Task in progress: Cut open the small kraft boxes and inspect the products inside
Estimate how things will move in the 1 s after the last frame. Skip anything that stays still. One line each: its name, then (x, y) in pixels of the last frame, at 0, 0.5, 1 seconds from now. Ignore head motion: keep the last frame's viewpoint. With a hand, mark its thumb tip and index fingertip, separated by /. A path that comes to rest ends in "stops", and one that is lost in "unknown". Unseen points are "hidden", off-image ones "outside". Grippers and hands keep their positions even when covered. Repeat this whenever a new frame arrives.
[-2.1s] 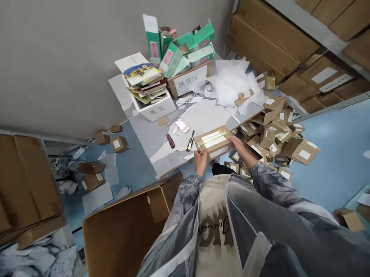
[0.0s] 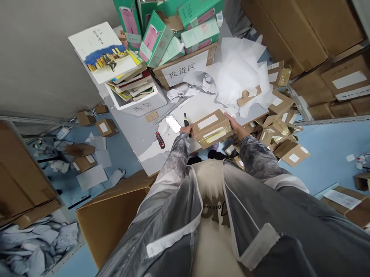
small kraft cardboard box: (212, 129) (209, 121) (210, 135)
black and yellow utility knife: (186, 122) (186, 128) (199, 147)
left hand: (193, 122)/(191, 126) (197, 129)/(192, 128) (203, 149)/(200, 144)
right hand: (223, 109)/(219, 116) (222, 120)/(216, 115) (218, 129)/(219, 125)

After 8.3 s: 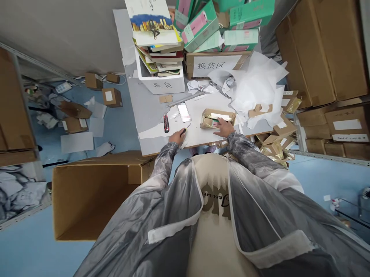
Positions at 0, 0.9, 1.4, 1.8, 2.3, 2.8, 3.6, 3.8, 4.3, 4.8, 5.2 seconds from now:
small kraft cardboard box: (218, 119) (216, 123) (214, 123) (213, 125) (215, 126) (215, 123) (215, 106) (217, 96) (219, 101) stops
green and pink product carton: (216, 121) (216, 121) (216, 121) (216, 121) (216, 121) (222, 125) (218, 103) (216, 102) (217, 125) (212, 125) (217, 121)
left hand: (185, 133)/(185, 128) (210, 121)/(204, 110) (198, 121)/(196, 111) (206, 128)/(206, 125) (206, 128)/(207, 118) (211, 131)/(215, 122) (217, 111)/(206, 100) (215, 112)/(202, 100) (220, 133)/(210, 122) (214, 130)/(206, 122) (205, 122)/(208, 124)
right hand: (214, 133)/(215, 128) (221, 125)/(228, 116) (226, 123)/(231, 116) (213, 132)/(212, 131) (225, 128)/(224, 130) (219, 132)/(223, 117) (221, 115)/(224, 100) (217, 109)/(221, 94) (210, 135)/(209, 126) (207, 134)/(207, 126) (215, 128)/(218, 113)

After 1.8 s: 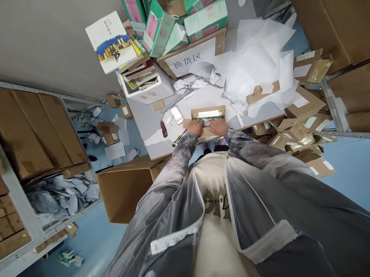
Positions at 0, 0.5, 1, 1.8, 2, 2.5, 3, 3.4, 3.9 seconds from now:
small kraft cardboard box: (208, 122) (209, 123) (209, 119) (205, 101) (202, 91) (204, 97) stops
green and pink product carton: (206, 122) (206, 122) (215, 121) (195, 104) (184, 106) (198, 127) (196, 127) (197, 123) (196, 121)
left hand: (200, 126)/(202, 123) (201, 127)/(201, 116) (208, 127)/(212, 117) (202, 109)/(191, 100) (196, 112)/(183, 102) (208, 132)/(199, 121) (204, 130)/(197, 121) (193, 123)/(201, 123) unknown
right hand: (208, 129)/(209, 128) (221, 122)/(221, 124) (215, 128)/(218, 111) (214, 109)/(216, 92) (205, 105)/(208, 88) (200, 135)/(202, 125) (199, 134)/(201, 124) (201, 128)/(204, 111) (201, 122)/(198, 113)

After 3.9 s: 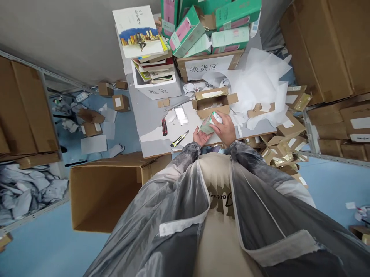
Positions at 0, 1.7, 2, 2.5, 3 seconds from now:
green and pink product carton: (210, 123) (228, 124) (237, 127) stops
light blue bottle with metal lid: hidden (202, 124) (196, 129) (204, 131) (204, 127)
right hand: (209, 125)/(207, 117) (243, 120)/(238, 122) (250, 127)/(242, 128) (241, 125)/(233, 129) (241, 125)/(234, 129)

